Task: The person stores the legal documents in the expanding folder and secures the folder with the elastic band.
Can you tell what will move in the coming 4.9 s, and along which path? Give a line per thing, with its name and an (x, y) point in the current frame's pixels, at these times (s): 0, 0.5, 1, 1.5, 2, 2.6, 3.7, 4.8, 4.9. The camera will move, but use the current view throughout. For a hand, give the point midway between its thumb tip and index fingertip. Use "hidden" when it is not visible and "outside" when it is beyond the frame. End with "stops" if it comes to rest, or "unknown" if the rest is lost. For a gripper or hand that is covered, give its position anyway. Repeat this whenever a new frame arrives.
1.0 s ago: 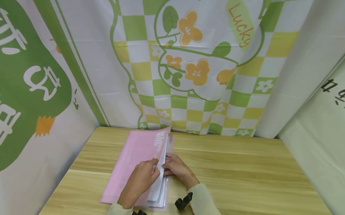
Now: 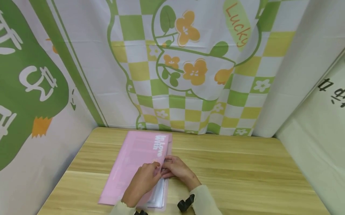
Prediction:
thin elastic band loop: hidden hidden (178, 168) (178, 168) (178, 168) (178, 168) (177, 167) (168, 167) (168, 167)
left hand: (163, 168) (164, 170) (164, 175) (165, 176) (163, 176) (155, 172) (152, 169) stops
right hand: (163, 162) (169, 162) (182, 161) (186, 164) (185, 165) (186, 165) (183, 165) (167, 160) (167, 160)

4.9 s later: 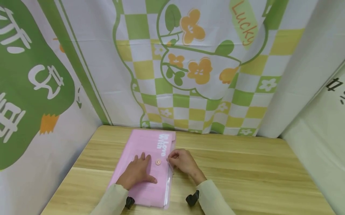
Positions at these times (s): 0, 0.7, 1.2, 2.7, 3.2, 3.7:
thin elastic band loop: (171, 165) (166, 163) (162, 163) hidden hidden hidden
right hand: (171, 159) (166, 162) (165, 162) (161, 162) stops

